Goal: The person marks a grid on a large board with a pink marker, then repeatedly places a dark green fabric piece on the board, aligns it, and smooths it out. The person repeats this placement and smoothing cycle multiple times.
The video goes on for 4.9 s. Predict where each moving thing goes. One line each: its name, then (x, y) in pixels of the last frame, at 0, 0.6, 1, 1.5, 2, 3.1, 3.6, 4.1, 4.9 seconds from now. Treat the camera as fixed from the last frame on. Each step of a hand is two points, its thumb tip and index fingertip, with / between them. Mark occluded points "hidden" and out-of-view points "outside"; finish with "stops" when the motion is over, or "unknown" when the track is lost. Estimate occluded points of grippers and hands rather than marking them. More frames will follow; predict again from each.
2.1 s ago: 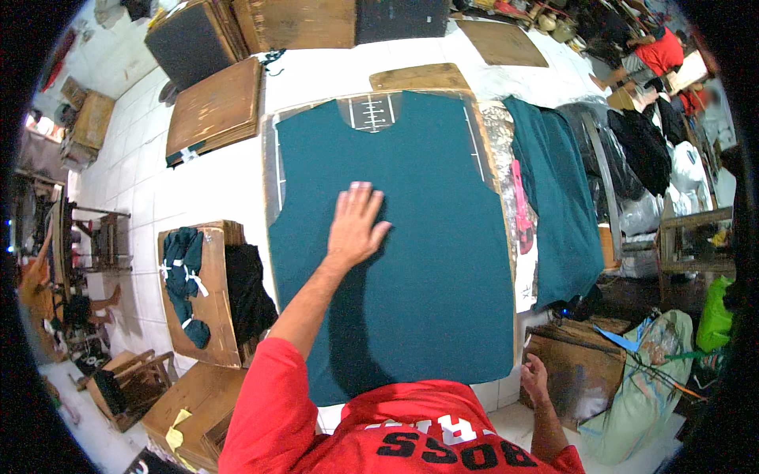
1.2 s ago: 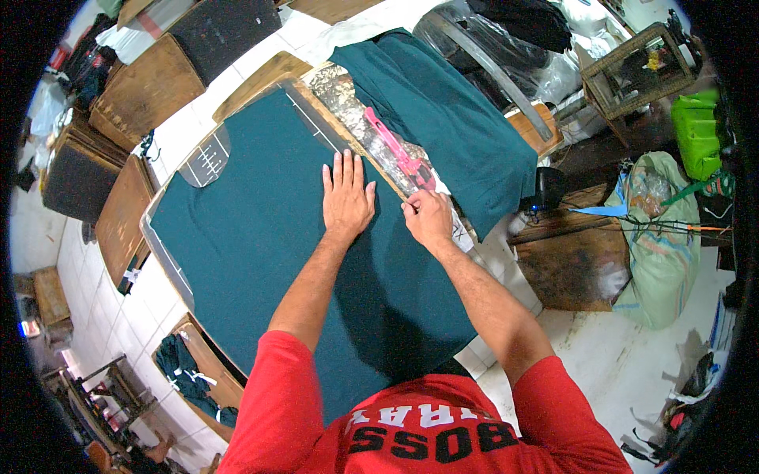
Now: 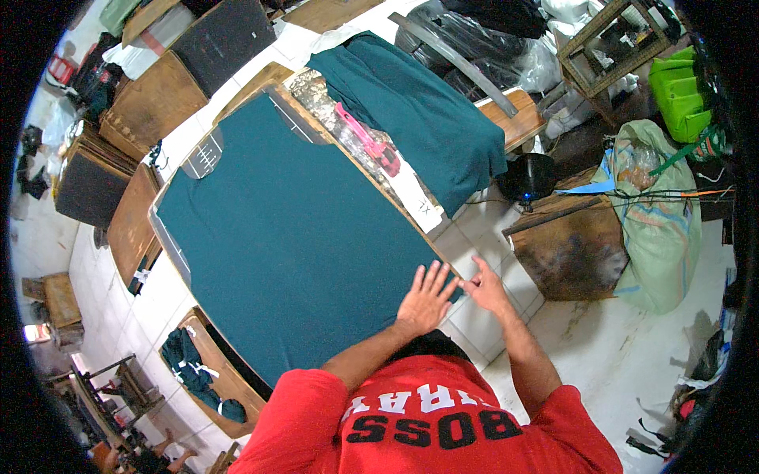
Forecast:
dark green fabric shirt panel: (296, 237) (284, 250) (289, 251) (277, 254) (270, 249) (273, 229) (269, 239) (274, 257) (279, 269)
left hand: (450, 305)/(455, 279) (432, 343)/(427, 310) (408, 350)/(393, 316) (365, 328)/(343, 308) (273, 305)/(245, 298) (179, 204)/(169, 201) (241, 268)/(215, 272) (295, 381)/(281, 392) (308, 404)/(307, 405)
right hand: (462, 284)/(476, 258) (447, 298)/(445, 280) (434, 317)/(426, 311) (438, 317)/(438, 310) (396, 284)/(394, 270) unknown

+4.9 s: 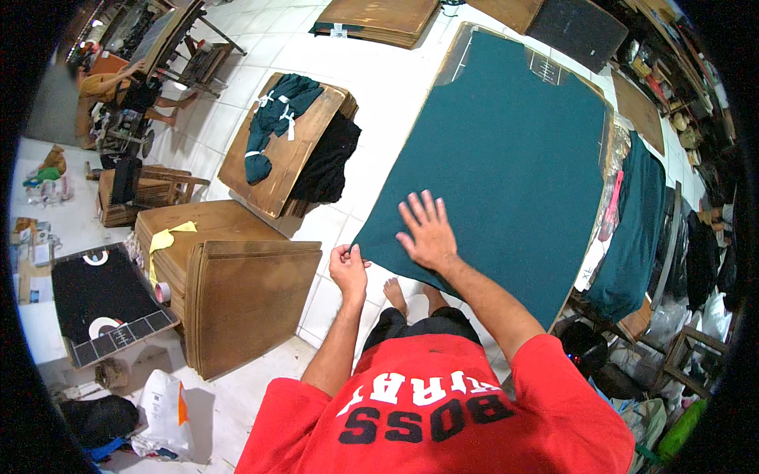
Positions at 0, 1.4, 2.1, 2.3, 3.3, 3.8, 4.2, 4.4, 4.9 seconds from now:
dark green fabric shirt panel: (504, 172) (529, 200) (543, 186) (544, 182) (567, 190) (560, 185) (554, 184) (549, 188) (547, 183)
left hand: (355, 246)/(349, 246) (443, 290)/(442, 288) (472, 294)/(488, 262) (489, 260)/(501, 230) (547, 293)/(565, 276) (532, 320)/(553, 302) (528, 312)/(547, 288) (517, 299)/(535, 272) (516, 330)/(538, 311)
right hand: (401, 235)/(405, 204) (548, 308)/(549, 313) (552, 295)/(555, 300) (555, 297)/(557, 300) (554, 304)/(570, 303) (535, 326)/(554, 324) (533, 326)/(546, 326) (532, 326)/(544, 325) (528, 329)/(539, 326)

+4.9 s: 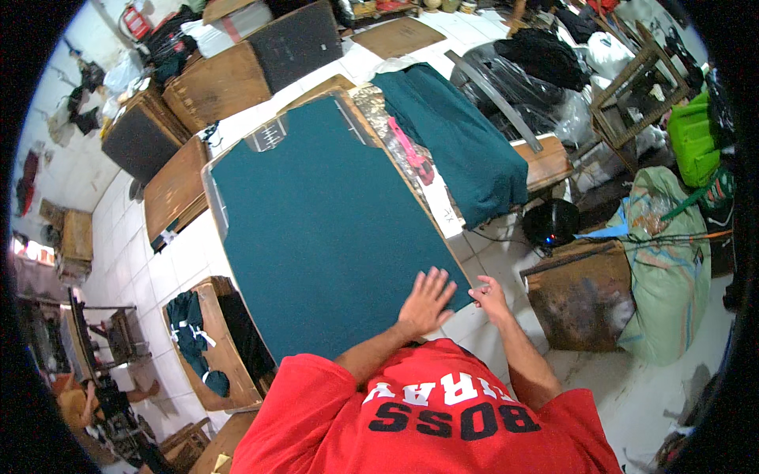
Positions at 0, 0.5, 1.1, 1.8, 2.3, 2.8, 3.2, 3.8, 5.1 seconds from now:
dark green fabric shirt panel: (326, 225) (317, 238) (306, 243) (302, 246) (311, 256) stops
large black gridded board: outside outside outside outside outside outside outside outside (273, 467)
left hand: (452, 311)/(451, 281) (297, 309)/(273, 302) (297, 353)/(289, 357) (342, 373)/(316, 361) (356, 439)/(358, 439) (385, 449)/(375, 450) outside outside (324, 470)/(324, 464)
right hand: (469, 292)/(478, 278) (470, 286)/(475, 271) (468, 264)/(467, 264) (469, 241)/(469, 244) (469, 288)/(472, 287) (426, 339)/(421, 330) (391, 370)/(389, 357) (377, 380)/(376, 365) outside

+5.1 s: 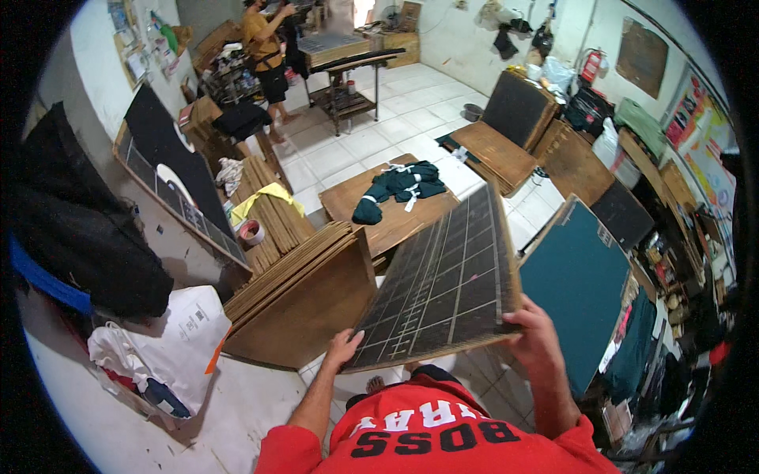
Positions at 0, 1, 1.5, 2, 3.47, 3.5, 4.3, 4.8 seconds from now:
large black gridded board: (439, 282) (530, 298) (546, 304) (567, 288) (555, 296) stops
left hand: (362, 332)/(355, 331) (428, 305)/(420, 314) (462, 291)/(449, 298) (501, 262)/(489, 267) (481, 279)/(472, 286) (483, 279)/(473, 284) (503, 280)/(486, 276) (500, 277)/(484, 271)
right hand: (507, 319)/(497, 293) (566, 397)/(567, 397) (574, 400)/(567, 405) (586, 377)/(579, 381) (571, 386)/(560, 392) stops

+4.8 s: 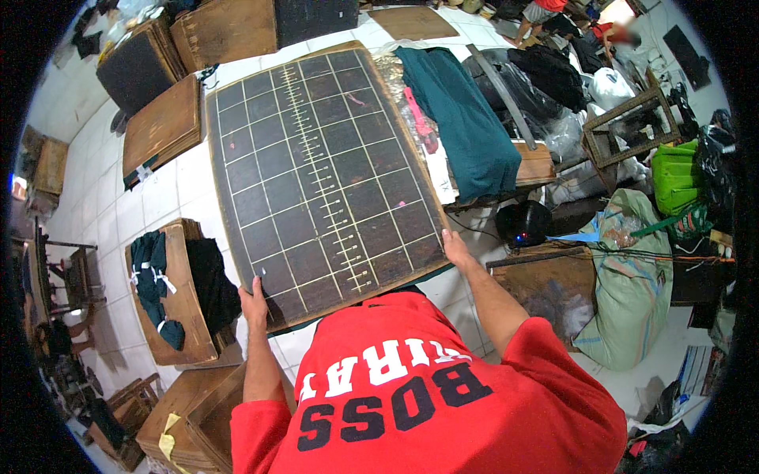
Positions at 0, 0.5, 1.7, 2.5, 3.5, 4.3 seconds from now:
dark green fabric shirt panel: (465, 118) (465, 118) (461, 123) (532, 147) (413, 431) (420, 393)
left hand: (256, 277)/(245, 283) (320, 288)/(292, 281) (386, 295)/(354, 291) (459, 278)/(436, 256) (400, 416)/(399, 412) (374, 403)/(384, 399)
right hand: (443, 228)/(448, 234) (457, 214)/(459, 213) (466, 182)/(466, 184) (538, 206)/(539, 203) (411, 428)/(405, 411) (431, 359)/(427, 347)

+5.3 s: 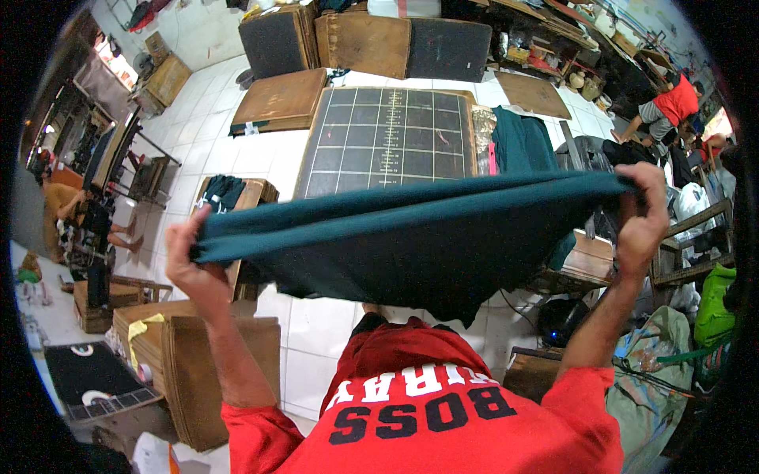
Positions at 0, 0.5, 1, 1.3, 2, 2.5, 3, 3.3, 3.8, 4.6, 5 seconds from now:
dark green fabric shirt panel: (409, 243) (381, 103) (381, 55) (391, 97) (390, 90) (391, 139) (388, 161) (385, 168) (388, 175) (385, 184) (389, 189)
left hand: (215, 236)/(208, 205) (220, 35)/(229, 13) (255, 99)/(267, 91) (293, 123)/(301, 128) (294, 110)/(295, 115) (301, 189)/(304, 180) (294, 237)/(296, 222) (295, 249)/(296, 234) (290, 258)/(293, 243) (287, 273)/(290, 257) (284, 282)/(286, 265)
right hand: (619, 194)/(618, 172) (589, 38)/(588, 24) (550, 109)/(544, 99) (510, 130)/(500, 125) (492, 123)/(490, 123) (484, 201)/(483, 190) (481, 247)/(482, 233) (480, 264)/(484, 248) (480, 276)/(485, 261) (478, 292)/(483, 275) (476, 300)/(481, 284)

